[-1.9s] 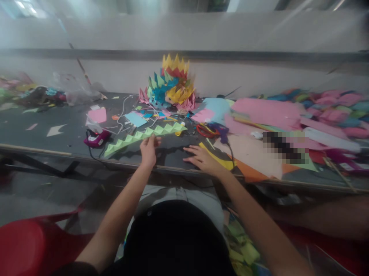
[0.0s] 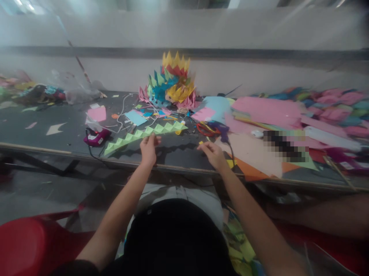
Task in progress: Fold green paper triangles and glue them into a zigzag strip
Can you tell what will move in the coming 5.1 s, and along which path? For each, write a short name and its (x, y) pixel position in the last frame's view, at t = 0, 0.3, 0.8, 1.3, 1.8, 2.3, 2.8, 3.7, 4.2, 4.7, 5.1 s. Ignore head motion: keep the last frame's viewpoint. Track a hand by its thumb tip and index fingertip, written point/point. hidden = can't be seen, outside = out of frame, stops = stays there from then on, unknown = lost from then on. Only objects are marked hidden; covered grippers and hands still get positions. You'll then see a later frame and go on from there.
right hand: (200, 146)/(199, 150) (191, 153)/(188, 148) (190, 153)/(186, 148) (190, 152)/(185, 147) (191, 150)/(188, 145) (190, 152)/(185, 148) (191, 151)/(188, 144) (190, 152)/(186, 148) (196, 148)/(194, 150) (199, 146)/(201, 150) (219, 146)/(219, 149)

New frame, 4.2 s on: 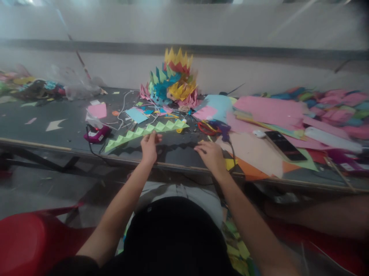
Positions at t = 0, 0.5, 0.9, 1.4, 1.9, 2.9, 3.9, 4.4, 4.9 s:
right hand: (197, 147)/(195, 149) (200, 145)/(202, 149) (221, 145)/(221, 148) (326, 162)/(324, 164) (204, 143)/(199, 133) (211, 152)/(201, 154) (268, 161)/(280, 166) (261, 163)/(259, 164) (275, 169)/(269, 172)

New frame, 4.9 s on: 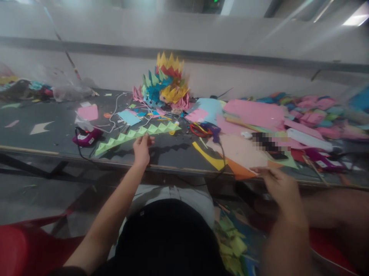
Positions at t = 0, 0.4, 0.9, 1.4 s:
green zigzag paper strip: (138, 133) (138, 132) (138, 133) (145, 135)
left hand: (148, 133)/(148, 137) (148, 133)/(148, 137) (151, 134)/(151, 137) (159, 136)/(160, 141)
right hand: (259, 167)/(255, 171) (258, 165)/(259, 166) (238, 163)/(241, 168) (237, 152)/(234, 160)

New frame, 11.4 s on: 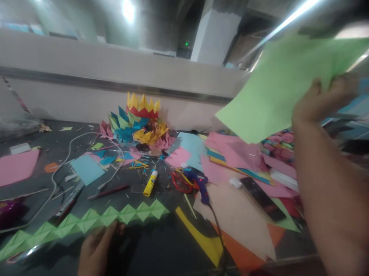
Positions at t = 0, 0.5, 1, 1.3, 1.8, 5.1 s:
green zigzag paper strip: (85, 223) (88, 221) (88, 221) (86, 222) (86, 222) (109, 173)
stack of light green paper: (283, 86) (234, 146) (228, 152) (227, 152) hidden (253, 181)
left hand: (118, 221)/(120, 227) (117, 223)/(118, 228) (117, 224)/(117, 228) (116, 223)/(118, 228) (117, 224)/(117, 227) outside
right hand: (312, 83)/(323, 78) (234, 155)/(233, 154) (236, 152)/(231, 151) (230, 152)/(235, 147) unknown

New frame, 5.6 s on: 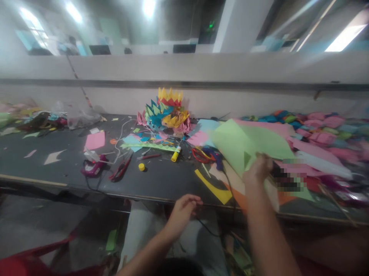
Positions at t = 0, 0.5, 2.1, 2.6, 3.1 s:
light green paper sheet: (236, 147) (198, 178) (182, 212) (177, 203) (180, 200)
left hand: (198, 200)/(200, 200) (180, 195)/(185, 188) (146, 195)/(147, 193) (141, 190)/(145, 188) (160, 190)/(163, 188)
right hand: (262, 150)/(258, 151) (203, 218)/(196, 218) (218, 205)/(214, 203) (218, 202)/(213, 192) unknown

